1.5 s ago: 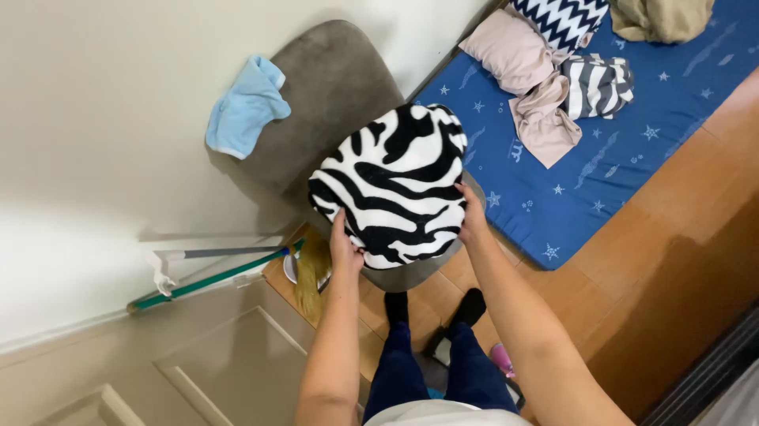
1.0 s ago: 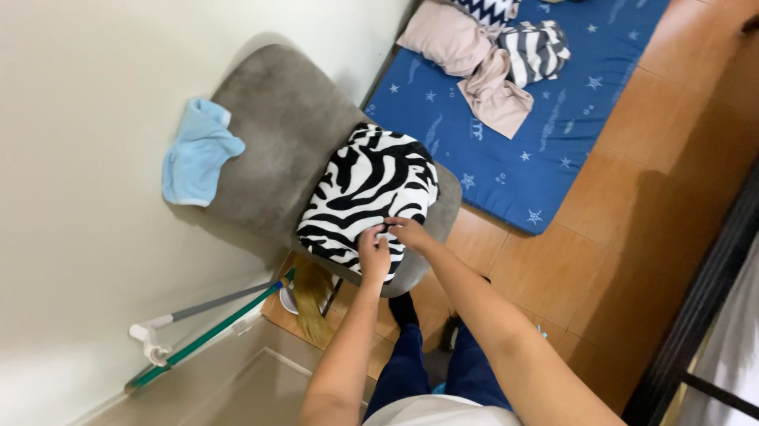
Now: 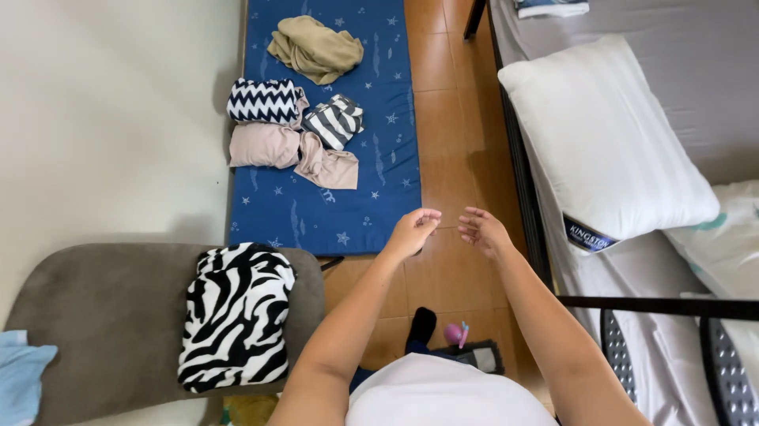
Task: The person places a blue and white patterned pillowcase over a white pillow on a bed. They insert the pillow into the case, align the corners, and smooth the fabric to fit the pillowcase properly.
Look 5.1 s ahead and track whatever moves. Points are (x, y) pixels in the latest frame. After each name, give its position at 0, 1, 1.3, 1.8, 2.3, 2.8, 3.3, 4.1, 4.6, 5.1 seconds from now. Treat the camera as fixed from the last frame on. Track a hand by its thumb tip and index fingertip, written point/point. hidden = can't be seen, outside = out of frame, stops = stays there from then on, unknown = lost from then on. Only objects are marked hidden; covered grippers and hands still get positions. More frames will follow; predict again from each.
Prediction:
blue and white leaf-patterned pillowcase: (553, 7) (553, 7) (553, 7) (553, 7) (553, 7) (511, 36) (541, 94) (600, 197) (597, 225) (552, 179)
left hand: (437, 222)/(439, 216) (449, 147)/(454, 144) (467, 112)/(469, 106) (502, 53)/(503, 52) (497, 65)/(498, 64) (525, 24)/(516, 9) (528, 53)/(524, 57) (601, 179)/(592, 183) (619, 180)/(618, 194) (599, 129)/(605, 136)
right hand: (470, 215)/(467, 208) (483, 163)/(474, 161) (505, 127)/(497, 127) (518, 85)/(515, 88) (508, 78)/(513, 77) (541, 41)/(550, 34) (590, 107)/(597, 103) (667, 191)/(670, 190) (727, 236)/(717, 235) (571, 191)/(577, 190)

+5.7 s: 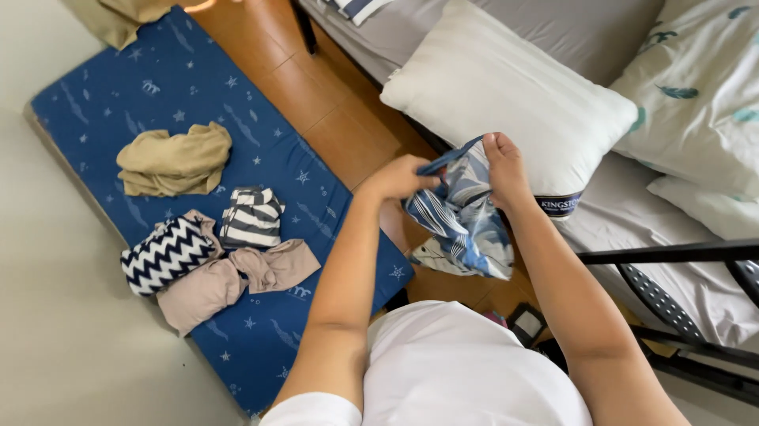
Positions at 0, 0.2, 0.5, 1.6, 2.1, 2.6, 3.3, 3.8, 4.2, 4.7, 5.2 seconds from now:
blue and white leaf-patterned pillowcase: (465, 213) (440, 184) (383, 126) (332, 47) (375, 63) (413, 63) (402, 66) (404, 52) (392, 68) (420, 75) (408, 87)
white pillow with navy label: (508, 104) (508, 104) (508, 104) (460, 134) (501, 145) (481, 149) (492, 137) (502, 123) (508, 130) (517, 140) (491, 152)
left hand: (438, 184)/(439, 177) (393, 138)/(392, 133) (372, 73)/(381, 64) outside/(362, 1) (420, 80)/(424, 71) (353, 106)/(350, 95) (376, 119)/(373, 106) (382, 105)/(376, 99) (435, 118)/(432, 125) (438, 165)/(427, 154) (411, 143)/(396, 132)
right hand: (488, 135)/(478, 144) (481, 110)/(471, 118) (424, 100)/(414, 93) (415, 44)/(421, 39) (428, 68)/(429, 56) (468, 37)/(474, 29) (388, 174)/(385, 144) (423, 119)/(422, 108) (454, 98)/(452, 90) (459, 95)/(458, 90) (443, 114)/(440, 109)

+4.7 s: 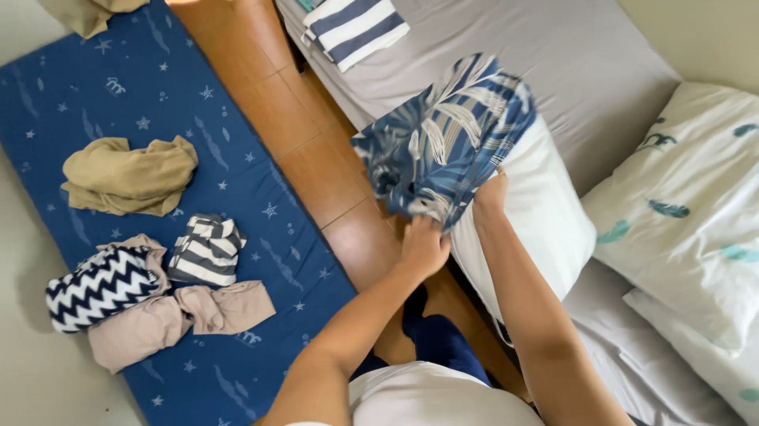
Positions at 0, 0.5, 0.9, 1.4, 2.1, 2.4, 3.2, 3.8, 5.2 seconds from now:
blue and white leaf-patterned pillowcase: (445, 140) (430, 150) (421, 148) (424, 156) (460, 129) (462, 144) (402, 168) (441, 167) (459, 116)
white pillow with navy label: (528, 219) (502, 231) (484, 231) (492, 242) (563, 285) (572, 282) (541, 275) (559, 263) (548, 232)
left hand: (443, 235)/(435, 220) (421, 208)/(408, 193) (402, 200)/(397, 191) (400, 217)/(401, 207) (494, 177)/(489, 142) (506, 167)/(503, 158) (435, 175)/(433, 169) (485, 209)/(487, 192) (443, 178)/(442, 163)
right hand: (480, 164)/(480, 158) (459, 178)/(457, 170) (487, 158)/(503, 151) (484, 170)/(502, 170) (518, 196)/(532, 188) (513, 211)/(527, 211) (459, 224)/(465, 200) (494, 204)/(493, 191) (538, 173)/(542, 157)

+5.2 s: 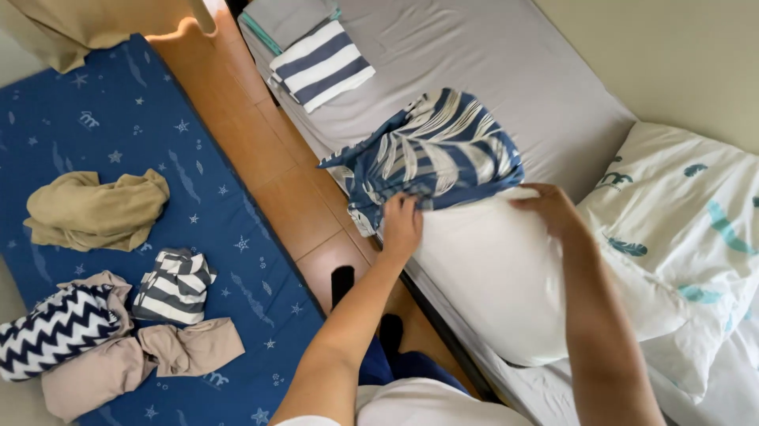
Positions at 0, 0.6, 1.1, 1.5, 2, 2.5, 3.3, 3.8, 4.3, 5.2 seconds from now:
blue and white leaf-patterned pillowcase: (429, 154) (426, 166) (434, 163) (418, 157) (367, 202) (412, 200) (422, 206) (414, 173) (426, 181) (430, 162)
white pillow with navy label: (522, 260) (511, 250) (510, 249) (515, 257) (485, 299) (505, 319) (505, 320) (500, 286) (519, 301) (502, 306)
left hand: (417, 212)/(416, 198) (436, 211)/(436, 200) (408, 211)/(402, 205) (425, 201)/(421, 181) (432, 197)/(427, 189) (479, 240)/(489, 231) (496, 256)/(495, 254) (438, 214)/(441, 195) (412, 154)/(414, 152) (476, 222)/(473, 190)
right hand: (508, 204)/(511, 189) (458, 226)/(459, 225) (421, 256)/(437, 221) (462, 223)/(473, 198) (458, 252)/(467, 232) (468, 267)/(478, 247) (464, 263)/(464, 252) (495, 234)/(504, 218) (469, 208)/(504, 190) (493, 246)/(504, 240)

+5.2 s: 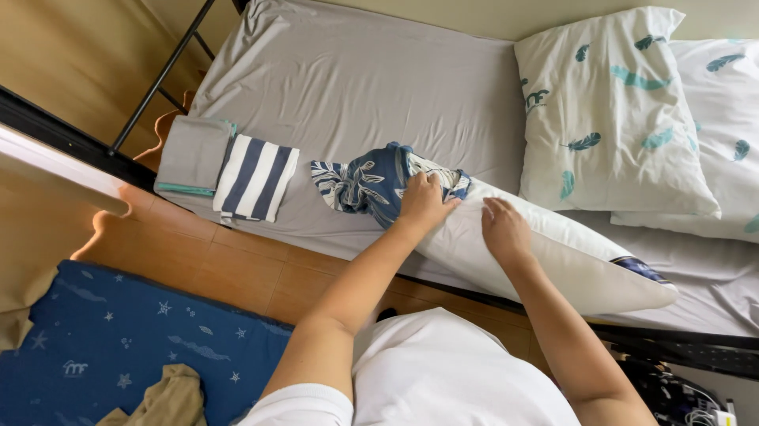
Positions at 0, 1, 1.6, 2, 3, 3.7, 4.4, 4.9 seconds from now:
blue and white leaf-patterned pillowcase: (385, 183) (412, 175) (337, 188) (328, 186) (326, 187) (321, 208) (300, 199) (351, 190)
white pillow with navy label: (528, 248) (548, 246) (463, 213) (458, 213) (438, 203) (445, 222) (449, 249) (487, 230)
left hand: (457, 201)/(434, 179) (495, 194)/(493, 186) (388, 210)/(387, 202) (373, 193)/(367, 186) (367, 229)/(362, 214) (371, 267)/(373, 277) (364, 211)/(341, 195) (410, 198)/(410, 196)
right hand: (484, 209)/(488, 198) (499, 214)/(492, 210) (428, 165)/(430, 160) (419, 172)/(427, 166) (390, 239)/(380, 224) (396, 280)/(388, 251) (411, 193)/(409, 181) (459, 187)/(458, 181)

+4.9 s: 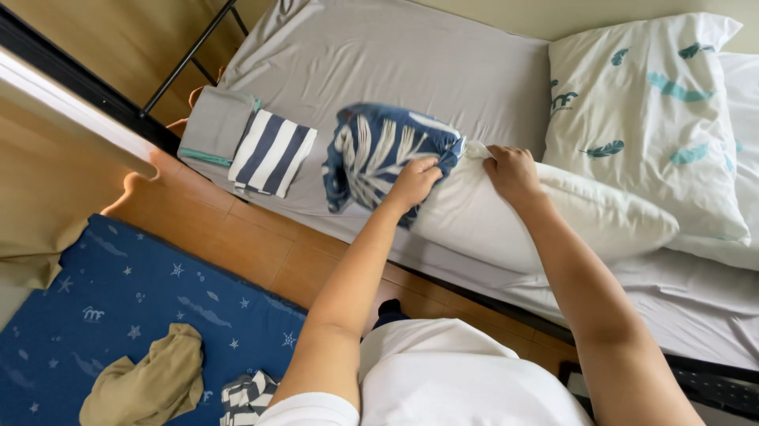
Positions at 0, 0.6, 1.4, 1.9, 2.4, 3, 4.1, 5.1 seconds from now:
blue and white leaf-patterned pillowcase: (382, 154) (382, 179) (392, 173) (383, 152) (391, 158) (348, 116) (340, 122) (323, 147)
white pillow with navy label: (510, 207) (515, 202) (519, 194) (503, 172) (515, 176) (452, 178) (440, 166) (442, 193)
left hand: (437, 167)/(438, 166) (437, 168)/(428, 164) (472, 175)/(469, 164) (426, 190)/(410, 182) (444, 177)/(446, 178) (382, 149)/(381, 138) (378, 155)/(370, 150) (374, 175)/(370, 174)
right hand: (488, 161)/(488, 156) (479, 196)/(493, 161) (470, 196)/(468, 189) (459, 205)/(475, 157) (468, 175)/(468, 160) (444, 136)/(450, 132) (402, 190)/(403, 186) (451, 154)/(451, 152)

